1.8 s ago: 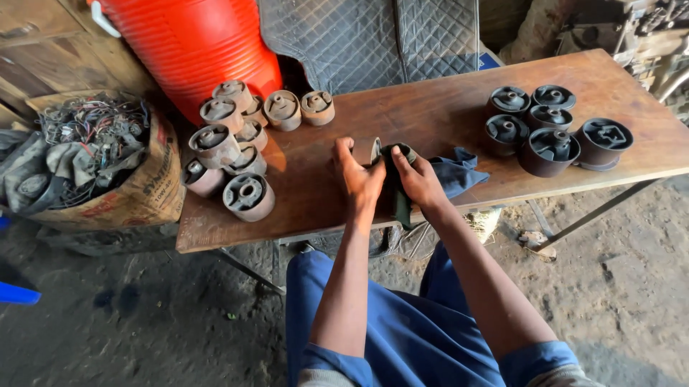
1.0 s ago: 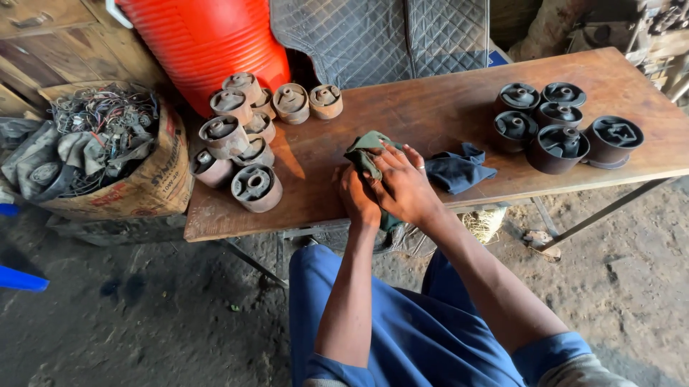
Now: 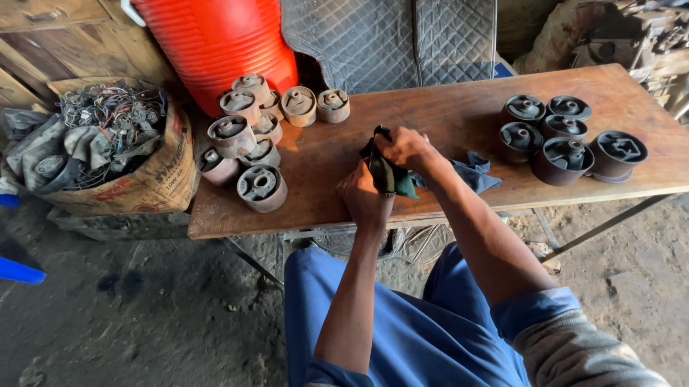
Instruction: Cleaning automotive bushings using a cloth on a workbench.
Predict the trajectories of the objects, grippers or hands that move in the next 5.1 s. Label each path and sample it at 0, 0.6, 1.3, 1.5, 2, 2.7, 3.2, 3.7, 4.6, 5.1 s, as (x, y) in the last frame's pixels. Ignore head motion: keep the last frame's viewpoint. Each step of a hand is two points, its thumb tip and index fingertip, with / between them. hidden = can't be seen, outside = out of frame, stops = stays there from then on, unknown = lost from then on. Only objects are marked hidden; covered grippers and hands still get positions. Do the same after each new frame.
dark green cloth: (390, 168) (403, 188) (410, 161) (384, 134) (379, 163) (383, 133) (427, 157) (411, 160) (391, 162) (428, 177)
left hand: (392, 174)/(374, 165) (390, 175)/(364, 169) (385, 177)/(369, 169) (384, 167)/(375, 170) (383, 170)/(374, 163) (391, 171)/(368, 162) (392, 162)/(371, 161) (389, 169)/(362, 154) (376, 171)/(363, 146) (380, 139)/(378, 138)
right hand: (370, 138)/(387, 148) (393, 143)/(400, 161) (414, 132)/(420, 139) (378, 166)/(382, 140) (361, 150)/(373, 148) (370, 111)/(389, 113) (437, 118)/(439, 144) (422, 127)/(415, 134) (370, 127)/(381, 142) (444, 143)/(436, 155)

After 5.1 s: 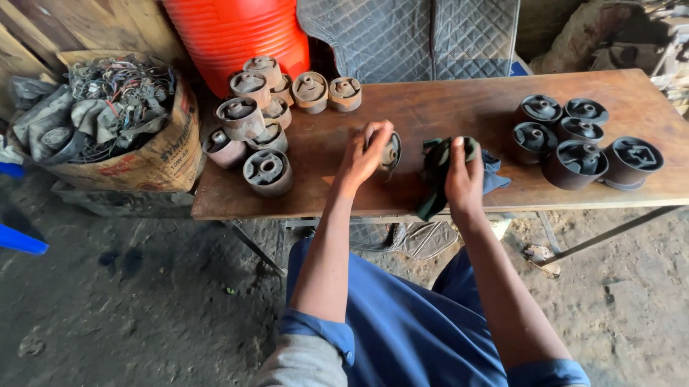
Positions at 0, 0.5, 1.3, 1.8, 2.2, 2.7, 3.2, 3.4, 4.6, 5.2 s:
dark green cloth: (438, 172) (399, 177) (393, 180) (400, 183) (407, 188) (421, 179) (388, 179) (388, 176) (401, 189) (403, 193)
left hand: (392, 130)/(390, 130) (373, 118)/(392, 126) (368, 120)/(388, 130) (370, 123)/(391, 131) (369, 121)/(389, 129) (365, 122)/(388, 130) (368, 127)/(381, 131) (381, 132)/(375, 124) (367, 124)/(383, 129) (364, 123)/(379, 127)
right hand: (457, 139)/(448, 151) (395, 163)/(404, 161) (382, 156)/(391, 153) (391, 153)/(399, 156) (395, 165)/(403, 149) (425, 154)/(438, 142) (390, 140)/(392, 148) (383, 142)/(385, 151) (396, 171)/(386, 149) (392, 160)/(392, 149)

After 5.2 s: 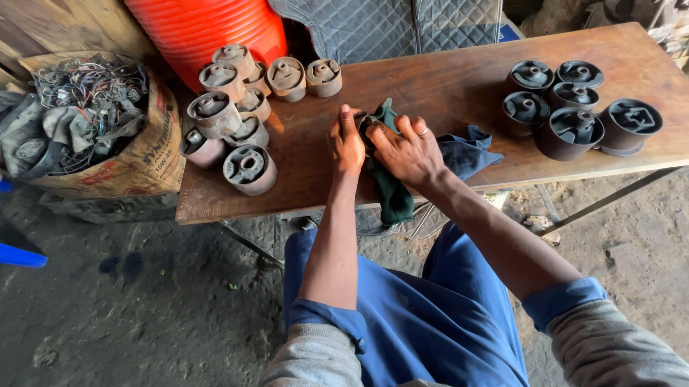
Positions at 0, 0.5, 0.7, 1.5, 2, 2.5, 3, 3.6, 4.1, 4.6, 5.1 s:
dark green cloth: (390, 177) (388, 174) (392, 175) (387, 174) (387, 175) (388, 177) (390, 177) (392, 177) (396, 187) (400, 197) (396, 197)
right hand: (375, 144)/(374, 132) (384, 139)/(385, 130) (391, 146)/(393, 131) (385, 150)/(373, 121) (384, 151)/(384, 128) (380, 125)/(377, 117) (383, 126)/(379, 119) (387, 135)/(385, 122) (371, 146)/(368, 141) (377, 153)/(380, 153) (387, 152)/(378, 145)

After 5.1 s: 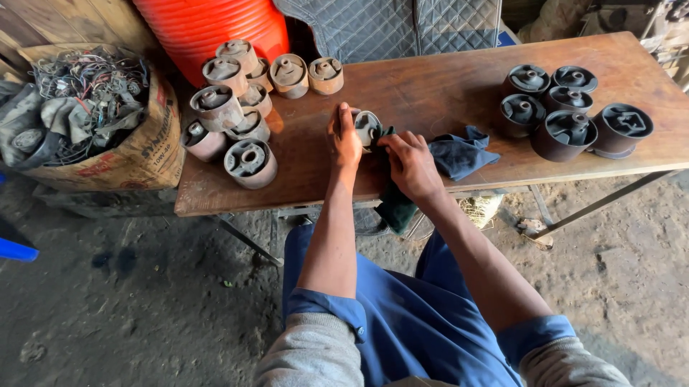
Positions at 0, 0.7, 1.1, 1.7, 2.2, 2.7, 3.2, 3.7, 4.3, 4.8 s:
dark green cloth: (395, 193) (390, 195) (388, 204) (390, 195) (390, 198) (397, 181) (394, 193) (388, 201) (391, 194) (376, 200)
right hand: (387, 149)/(378, 141) (376, 154)/(375, 149) (370, 156)/(367, 147) (387, 149)/(377, 141) (376, 153)/(377, 144) (410, 133)/(403, 132) (385, 154)/(379, 145) (366, 160)/(365, 150) (384, 148)/(382, 149) (363, 158)/(363, 150)

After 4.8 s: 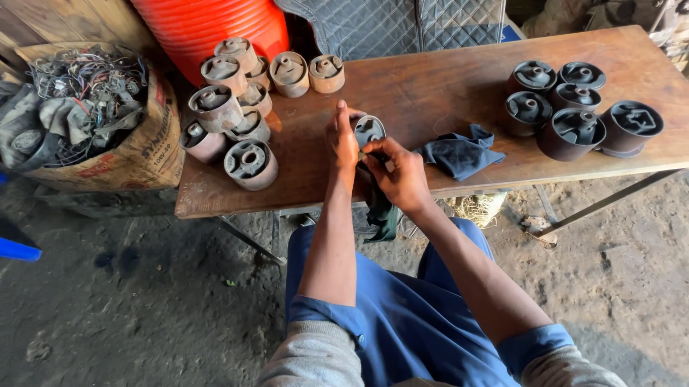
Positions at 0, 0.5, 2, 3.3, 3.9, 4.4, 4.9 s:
dark green cloth: (379, 202) (377, 202) (376, 199) (372, 186) stops
right hand: (365, 159)/(365, 151) (369, 154)/(361, 147) (377, 166)/(364, 155) (368, 164)/(364, 156) (368, 143)/(363, 137) (358, 146)/(352, 129) (364, 151)/(359, 137)

